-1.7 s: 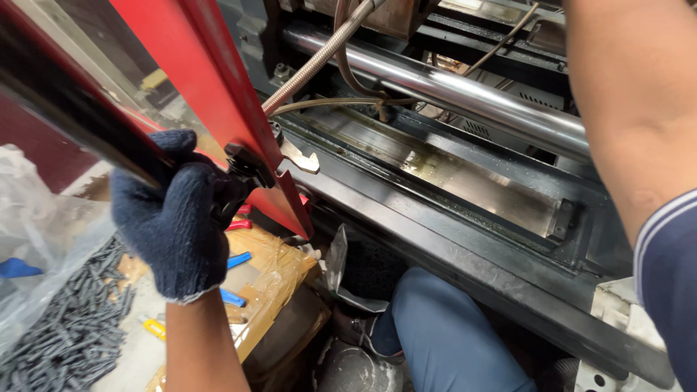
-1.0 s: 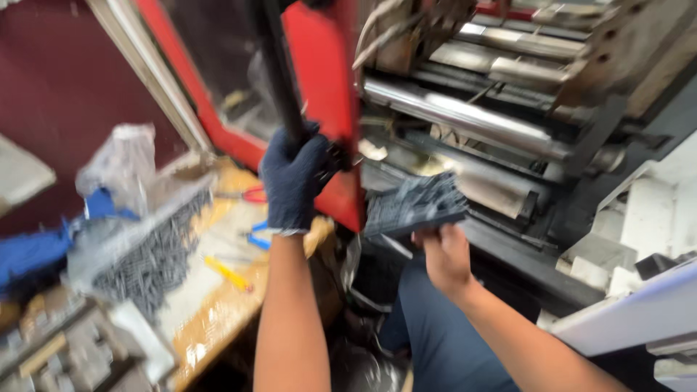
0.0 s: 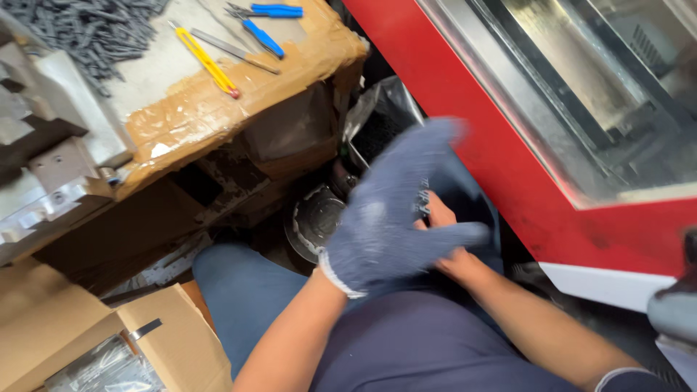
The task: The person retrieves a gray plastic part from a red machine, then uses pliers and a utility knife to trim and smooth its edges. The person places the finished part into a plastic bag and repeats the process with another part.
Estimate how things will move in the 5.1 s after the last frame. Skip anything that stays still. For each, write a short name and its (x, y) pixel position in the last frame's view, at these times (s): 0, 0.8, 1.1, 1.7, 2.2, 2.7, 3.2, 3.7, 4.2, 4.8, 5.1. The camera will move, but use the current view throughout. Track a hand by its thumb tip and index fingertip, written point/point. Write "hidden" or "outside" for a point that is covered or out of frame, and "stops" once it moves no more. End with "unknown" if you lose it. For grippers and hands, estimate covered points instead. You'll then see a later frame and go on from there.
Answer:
gray molded plastic housing: (421, 204) (304, 232) (295, 232) (298, 232) (305, 225) (284, 234) (340, 258) (312, 224) (281, 234) (304, 231) (281, 232)
blue-handled cutting pliers: (259, 23) (282, 7) (348, 205) (337, 239) (342, 240) (338, 235) (332, 201) (342, 199) (333, 250) (341, 257) (360, 203)
left hand: (478, 242)/(449, 137) (296, 215)/(286, 190) (270, 221)/(279, 188) (270, 220)/(282, 188) (316, 230)/(301, 192) (243, 221)/(266, 190) (327, 228)/(342, 218) (327, 248)/(301, 197) (263, 238)/(286, 207) (312, 252)/(304, 206) (263, 237)/(289, 204)
right hand: (407, 218)/(401, 202) (284, 23)/outside (352, 196)/(346, 186) (340, 254)/(340, 223) (341, 252)/(344, 229) (334, 244)/(332, 228) (341, 210)/(335, 197) (345, 211)/(342, 198) (333, 266)/(328, 231) (344, 269)/(329, 249) (362, 200)/(351, 202)

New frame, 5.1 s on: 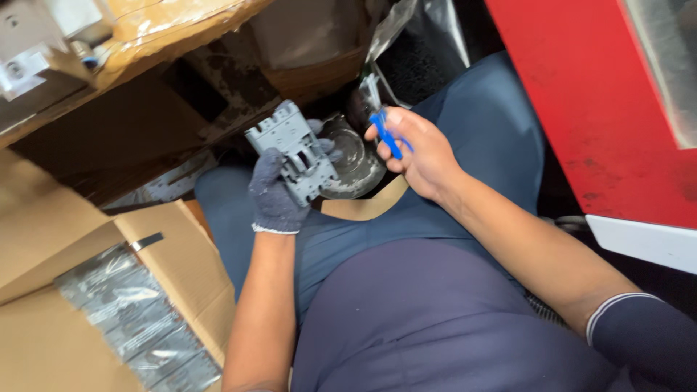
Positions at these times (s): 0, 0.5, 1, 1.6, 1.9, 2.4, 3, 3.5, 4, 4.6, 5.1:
gray molded plastic housing: (292, 152) (316, 152) (320, 143) (318, 137) (296, 133) outside outside outside (324, 42) outside outside
blue-handled cutting pliers: (384, 128) (375, 90) outside outside stops
thin metal file: outside outside outside outside outside outside outside (269, 3) outside outside outside
left hand: (272, 154)/(303, 121) (310, 148)/(311, 118) (322, 140)/(306, 102) (314, 133)/(308, 106) (291, 129)/(291, 101) outside outside outside (339, 73)/outside (306, 17)/outside outside
right hand: (387, 125)/(373, 127) (376, 102)/(373, 83) unknown

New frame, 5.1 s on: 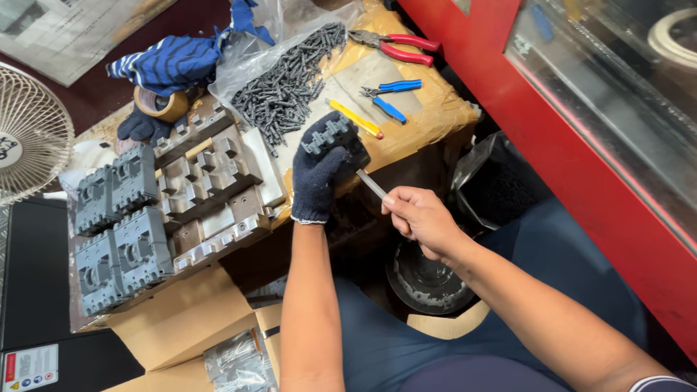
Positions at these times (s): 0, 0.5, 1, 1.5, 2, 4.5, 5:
gray molded plastic housing: (335, 142) (330, 136) (335, 138) (334, 139) (330, 136) (385, 271) (399, 266)
thin metal file: (378, 191) (355, 158) (367, 176) (382, 196) (353, 156) hidden hidden
left hand: (342, 153)/(335, 121) (345, 150)/(334, 116) (346, 153)/(334, 118) (347, 155)/(333, 117) (345, 150)/(334, 117) (364, 261)/(370, 233) (390, 256)/(399, 233)
right hand: (388, 196)/(388, 213) (353, 169)/(358, 183) (362, 175)/(363, 188) (392, 207)/(394, 220) (354, 167)/(357, 180) unknown

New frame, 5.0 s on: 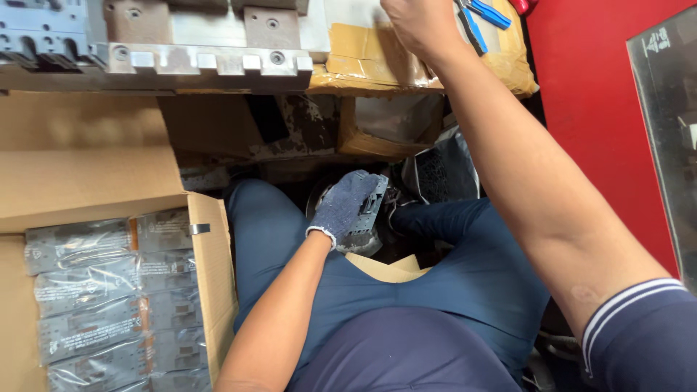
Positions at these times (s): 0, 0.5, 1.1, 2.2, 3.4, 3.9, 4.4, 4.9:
gray molded plastic housing: (368, 204) (357, 203) (404, 234) (395, 247) (393, 255) (396, 259) (398, 258) (400, 248)
yellow utility knife: hidden hidden (437, 223) (426, 234) (407, 247) (411, 248) (414, 247) (454, 220)
left hand: (364, 190)/(384, 171) (362, 172)/(364, 170) (412, 235)/(415, 216) (410, 256)/(404, 233) (406, 263)/(407, 243) (410, 267)/(415, 239) (409, 267)/(415, 241) (403, 245)/(413, 217)

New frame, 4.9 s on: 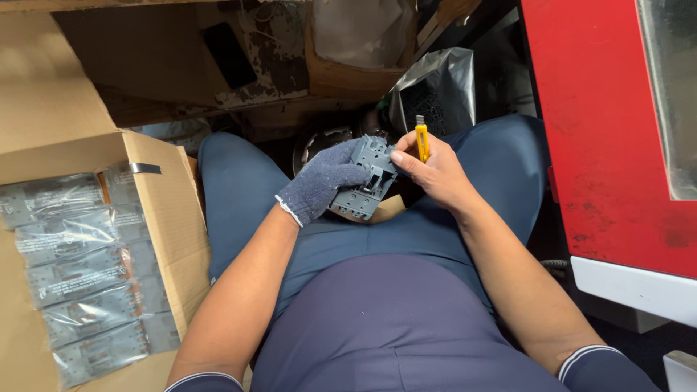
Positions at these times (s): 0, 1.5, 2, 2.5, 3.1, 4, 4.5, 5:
gray molded plastic housing: (365, 177) (329, 149) (325, 149) (310, 129) (305, 131) (294, 131) stops
yellow utility knife: (423, 142) (349, 185) (346, 187) (352, 193) (340, 196) (348, 171) (351, 161) (350, 165)
left hand: (365, 172)/(380, 144) (300, 121)/(333, 115) (299, 121)/(329, 115) (289, 118)/(312, 96) (290, 125)/(299, 89) (257, 112)/(288, 93) (262, 116)/(295, 97) (253, 116)/(292, 99)
right hand: (393, 155)/(398, 155) (354, 190)/(364, 192) (350, 196)/(360, 198) (348, 201)/(352, 195) (342, 209)/(342, 196) (349, 184)/(353, 167) (353, 174)/(358, 155) (356, 173)/(353, 166)

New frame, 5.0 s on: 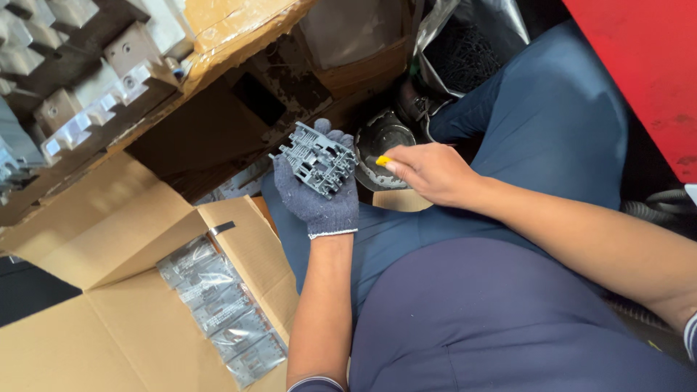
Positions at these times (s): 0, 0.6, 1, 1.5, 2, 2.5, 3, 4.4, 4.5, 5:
gray molded plastic housing: (317, 159) (316, 156) (326, 158) (333, 158) (338, 160) (347, 160) (343, 165) (349, 155) (347, 153) (335, 154)
yellow utility knife: (383, 161) (388, 167) (391, 164) (404, 157) (374, 178) (373, 175) (413, 155) (387, 194) (384, 222) (400, 171)
left hand: (277, 157)/(304, 127) (284, 169)/(296, 114) (303, 176)/(315, 120) (312, 178)/(322, 121) (326, 178)/(319, 118) (333, 176)/(322, 116) (313, 178)/(317, 115) (321, 148)/(344, 123) (318, 146)/(342, 121) (305, 149)/(333, 122)
right hand: (390, 167)/(388, 160) (400, 176)/(384, 167) (401, 171)/(386, 160) (408, 167)/(395, 157) (385, 193)/(406, 192) (384, 191)/(405, 192) (400, 176)/(401, 158) (394, 206)/(399, 203) (394, 217)/(391, 215) (409, 180)/(391, 161)

